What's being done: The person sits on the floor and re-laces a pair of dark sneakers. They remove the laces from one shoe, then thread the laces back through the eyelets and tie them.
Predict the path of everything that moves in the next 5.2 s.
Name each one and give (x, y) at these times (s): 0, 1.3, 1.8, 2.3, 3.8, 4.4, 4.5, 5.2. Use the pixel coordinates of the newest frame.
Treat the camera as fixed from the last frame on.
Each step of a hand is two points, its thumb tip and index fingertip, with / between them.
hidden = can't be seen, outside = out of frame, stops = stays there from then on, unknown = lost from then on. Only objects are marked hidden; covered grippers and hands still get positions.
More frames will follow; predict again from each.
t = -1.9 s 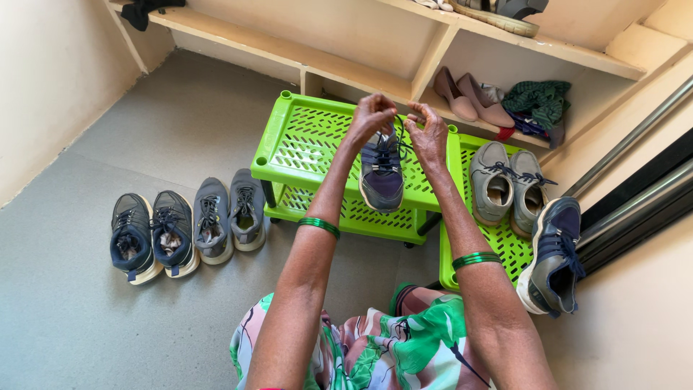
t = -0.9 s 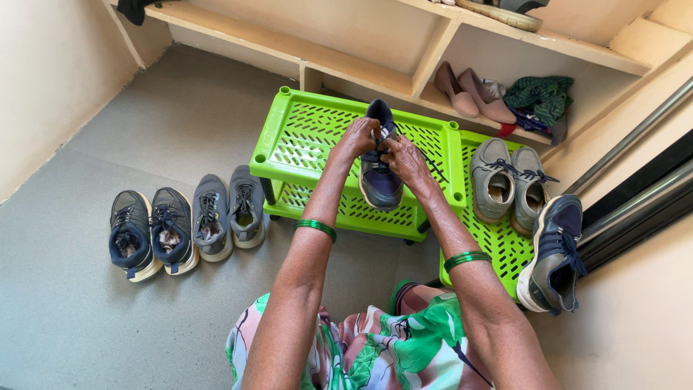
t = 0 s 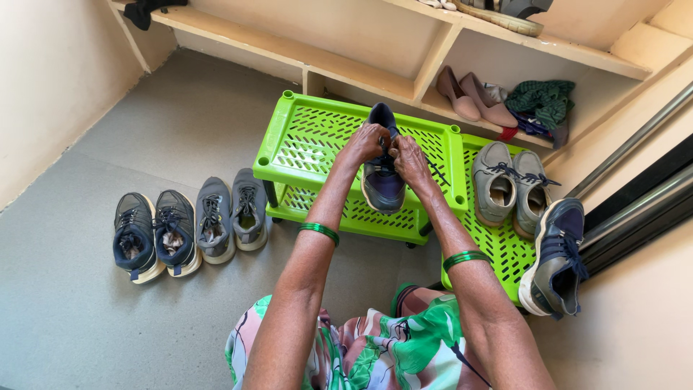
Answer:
left hand: (377, 150)/(388, 145) (372, 156)/(370, 147) (373, 151)/(370, 142) (376, 153)/(371, 148) (397, 141)/(396, 133) (394, 126)/(391, 120) (395, 125)/(392, 119) (380, 148)/(378, 140)
right hand: (393, 151)/(396, 147) (394, 148)/(391, 145) (388, 157)/(389, 151) (391, 164)/(389, 158) (390, 147)/(390, 136) (399, 156)/(392, 156) (391, 158)/(388, 153) (390, 129)/(388, 131)

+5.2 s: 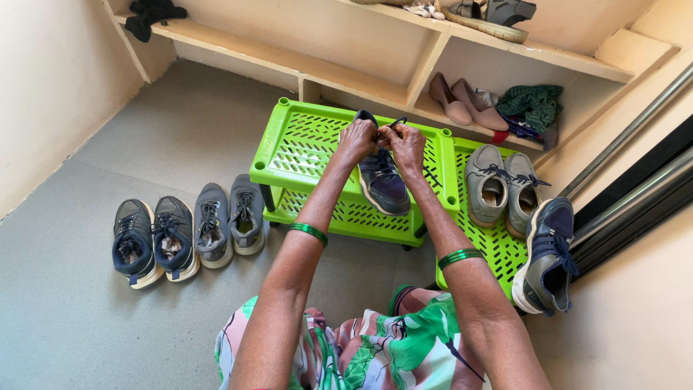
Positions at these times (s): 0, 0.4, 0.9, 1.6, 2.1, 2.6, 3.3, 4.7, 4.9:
dark shoelace: (384, 149) (381, 159) (382, 150) (391, 147) (391, 146) (386, 146) (416, 154) stops
left hand: (375, 147)/(372, 140) (386, 139)/(375, 133) (387, 169)/(367, 156) (392, 197)/(367, 170) (382, 162)/(375, 150) (378, 135)/(373, 133) (407, 150)/(410, 149) (367, 141)/(372, 142) (366, 140)/(371, 139)
right hand: (383, 128)/(381, 130) (373, 148)/(375, 145) (379, 141)/(377, 146) (402, 130)/(399, 131) (405, 130)/(402, 131) (392, 149)/(392, 134) (414, 132)/(409, 133) (441, 157)/(440, 151) (446, 165)/(446, 158)

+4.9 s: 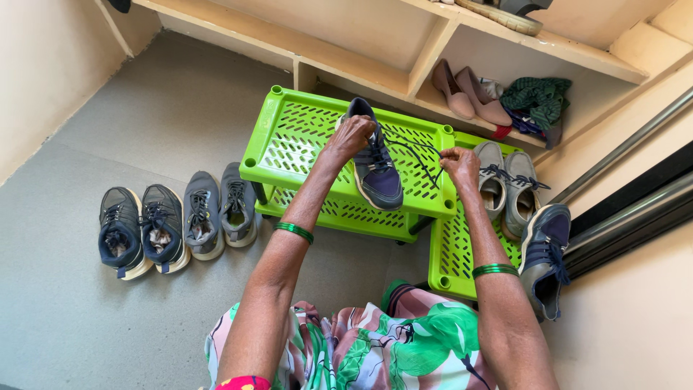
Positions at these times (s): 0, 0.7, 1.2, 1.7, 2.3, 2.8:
dark shoelace: (409, 152) (374, 142) stops
left hand: (361, 135)/(366, 134) (366, 142)/(363, 139) (367, 130)/(357, 125) (373, 128)/(368, 127) stops
right hand: (442, 161)/(442, 155) (384, 141)/(378, 134) (383, 139)/(377, 131) (385, 141)/(380, 133) (385, 138)/(382, 133) (378, 140)/(378, 132)

